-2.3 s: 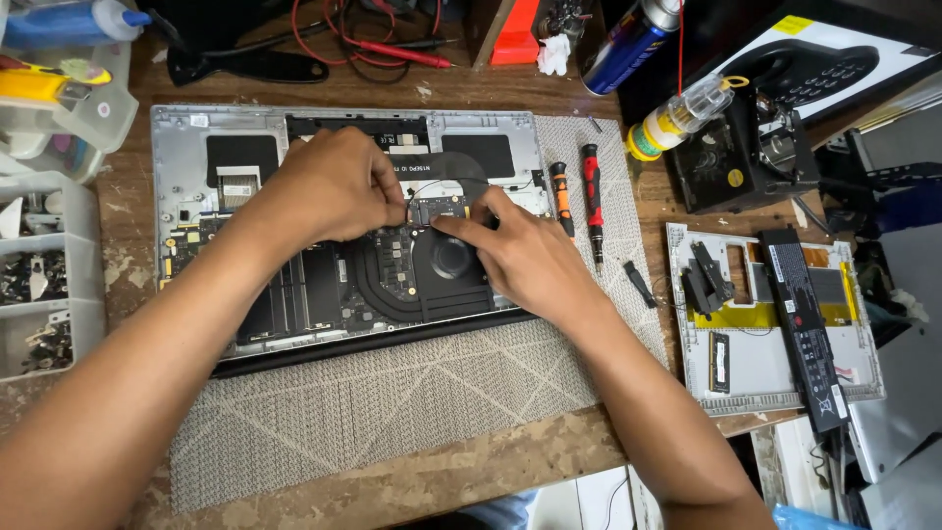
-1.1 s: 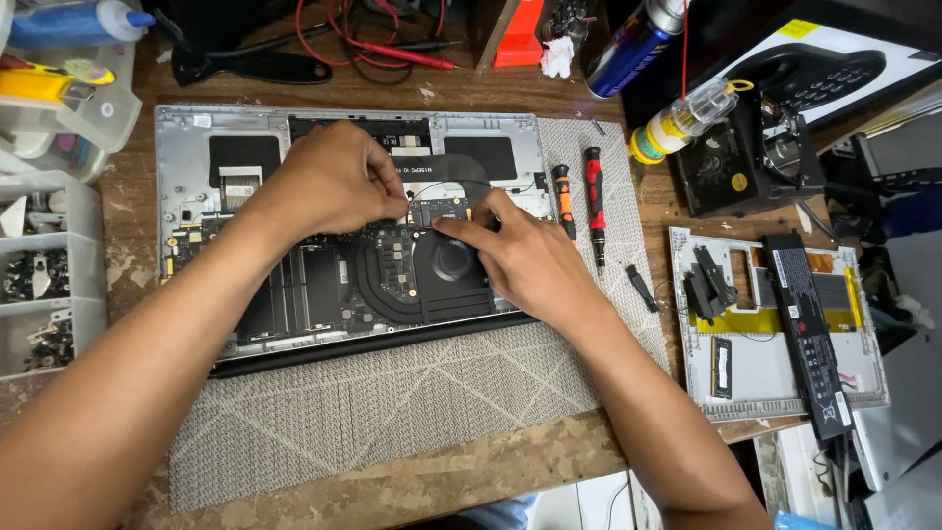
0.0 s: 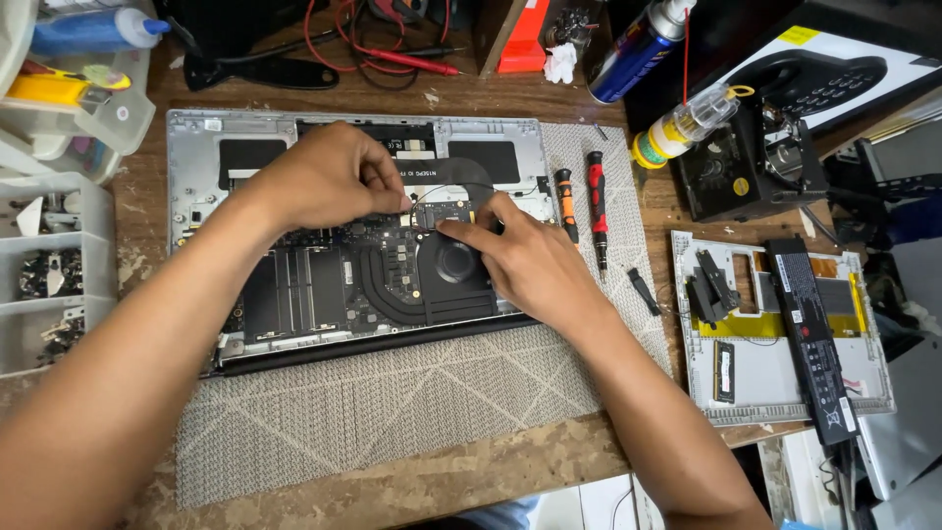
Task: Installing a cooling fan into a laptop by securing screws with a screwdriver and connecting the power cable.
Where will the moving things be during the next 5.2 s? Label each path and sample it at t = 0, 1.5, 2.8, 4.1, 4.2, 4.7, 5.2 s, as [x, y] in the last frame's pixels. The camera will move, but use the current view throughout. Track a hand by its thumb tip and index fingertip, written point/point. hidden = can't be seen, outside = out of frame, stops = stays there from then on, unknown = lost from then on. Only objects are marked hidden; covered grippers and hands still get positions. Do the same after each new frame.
black plastic pry tool: [645, 291] [645, 291] [646, 290] [479, 172] [484, 173] [462, 188] [470, 172]
thin cable with small connector: [430, 190] [429, 190] [487, 224] [445, 191] stops
left hand: [403, 205]/[400, 201] [396, 188]/[391, 202] [482, 233]/[480, 233] [433, 210]/[445, 206] [435, 216]/[445, 210] stops
right hand: [490, 245]/[439, 234] [497, 244]/[444, 230] [624, 288]/[631, 266] [471, 179]/[483, 154] [475, 182]/[489, 159] [458, 191]/[465, 172] [468, 184]/[479, 160]

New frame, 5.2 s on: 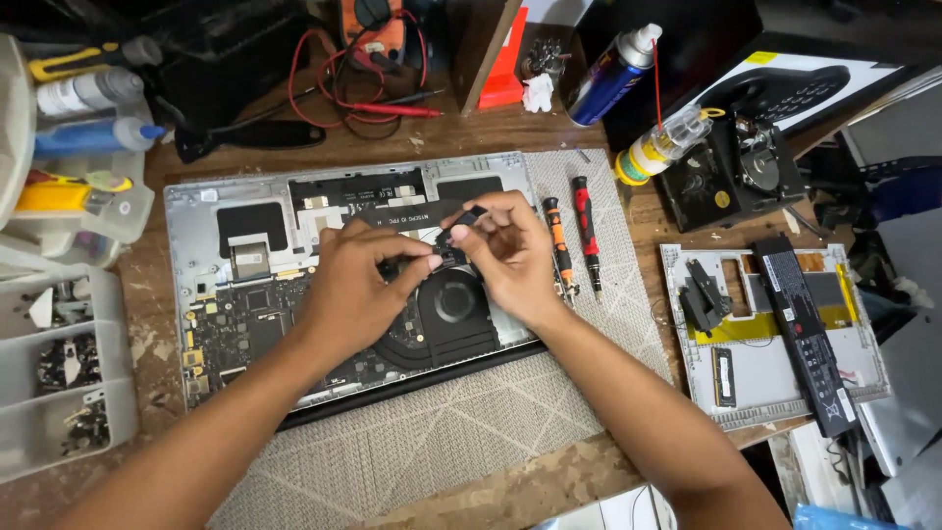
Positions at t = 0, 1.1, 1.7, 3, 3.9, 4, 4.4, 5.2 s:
black plastic pry tool: [459, 225] [453, 232] [454, 227] [462, 237] [461, 239] [451, 245] [454, 242] [461, 234]
right hand: [458, 226]/[466, 203] [454, 229]/[459, 202] [456, 225]/[462, 199] [463, 232]/[468, 204] [448, 235]/[459, 214] [435, 245]/[441, 222] [448, 240]/[455, 212] [462, 227]/[474, 202]

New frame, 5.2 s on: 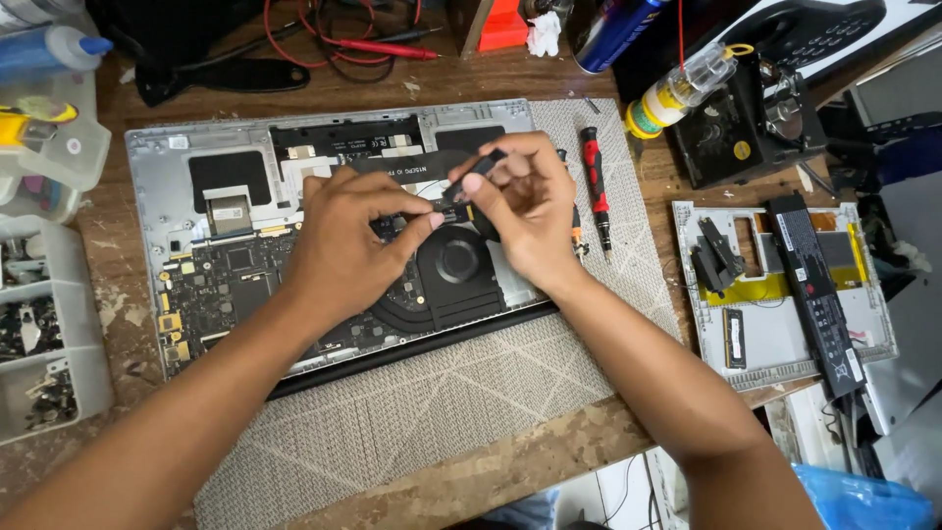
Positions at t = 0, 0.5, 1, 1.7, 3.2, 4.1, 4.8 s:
black plastic pry tool: [473, 175] [469, 185] [494, 167] [565, 152] hidden hidden hidden
thin cable with small connector: [431, 187] [432, 189] [441, 192] [431, 186] [392, 197] [396, 203] [395, 206]
left hand: [429, 219]/[434, 218] [423, 217]/[429, 213] [431, 219]/[434, 213] [401, 203]/[419, 199] [374, 216]/[390, 197] [347, 216]/[364, 223] [360, 224]/[377, 219]
right hand: [469, 176]/[483, 148] [466, 189]/[481, 156] [485, 169]/[495, 142] [552, 141]/[549, 136] [401, 212]/[396, 201] [401, 216]/[403, 208] [401, 218]/[396, 211]

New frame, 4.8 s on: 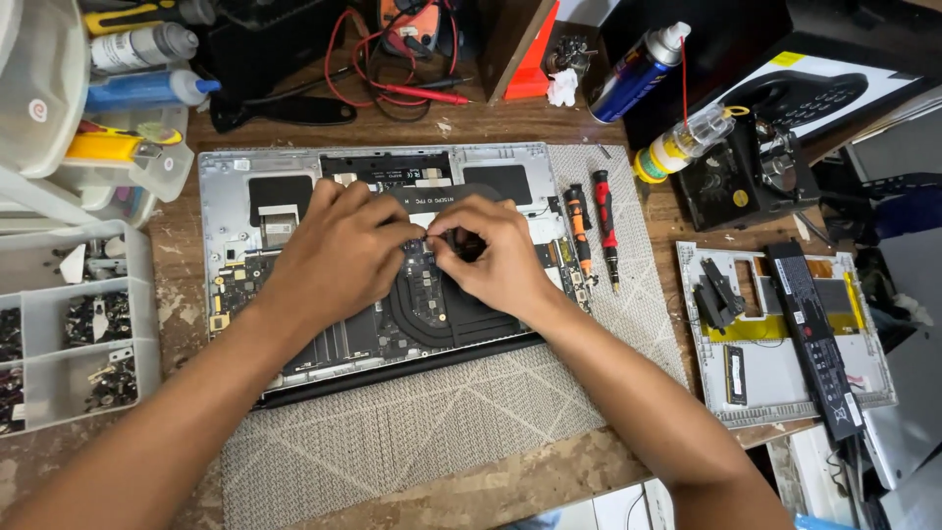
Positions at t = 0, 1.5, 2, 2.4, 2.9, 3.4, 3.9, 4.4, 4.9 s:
right hand: [430, 242]/[426, 235] [430, 239]/[456, 195] [433, 240]/[453, 193] [431, 238]/[451, 190] [431, 239]/[443, 195] [432, 240]/[447, 200] [433, 237]/[447, 205] [430, 238]/[451, 208] [428, 238]/[453, 215]

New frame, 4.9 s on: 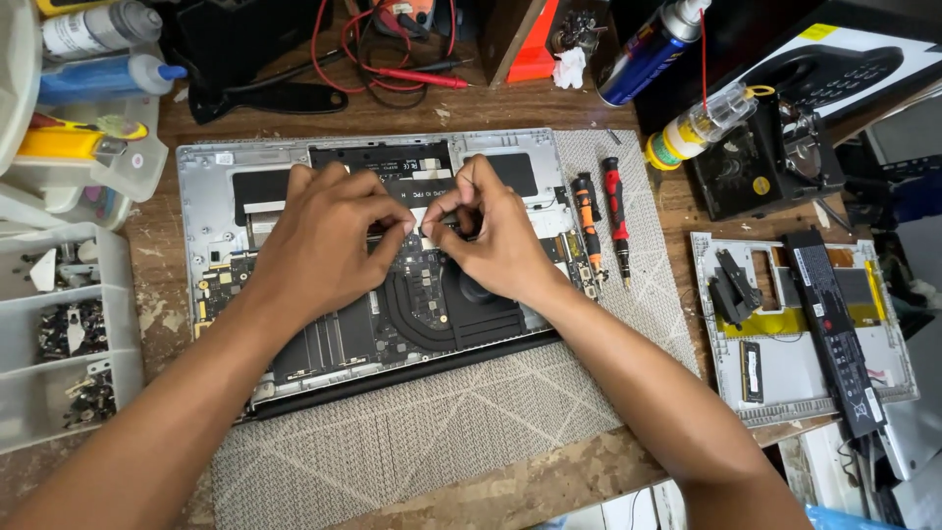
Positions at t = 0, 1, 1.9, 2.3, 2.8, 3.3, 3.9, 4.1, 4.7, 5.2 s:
open silver laptop: [380, 269] [380, 269] [380, 269] [380, 269] [380, 269] [380, 269] [380, 269] [380, 269] [380, 269] [388, 296]
thin cable with small connector: [419, 221] [420, 222] [421, 226] [421, 224] [431, 226] [428, 225] [428, 223] [430, 221] [420, 225] [427, 248]
left hand: [397, 231]/[400, 232] [407, 236]/[403, 233] [406, 240]/[400, 244] [406, 233]/[399, 233] [412, 238]/[411, 235] [417, 237]/[406, 233] [412, 231]/[402, 238] [411, 233]/[402, 238] [394, 243]/[398, 239] [414, 265]/[412, 257]
right hand: [427, 232]/[453, 208] [430, 235]/[453, 198] [432, 234]/[438, 187] [433, 232]/[434, 184] [439, 231]/[438, 203] [432, 232]/[434, 217] [434, 227]/[435, 219] [434, 225]/[435, 220] [440, 212]/[425, 213] [439, 236]/[426, 245]

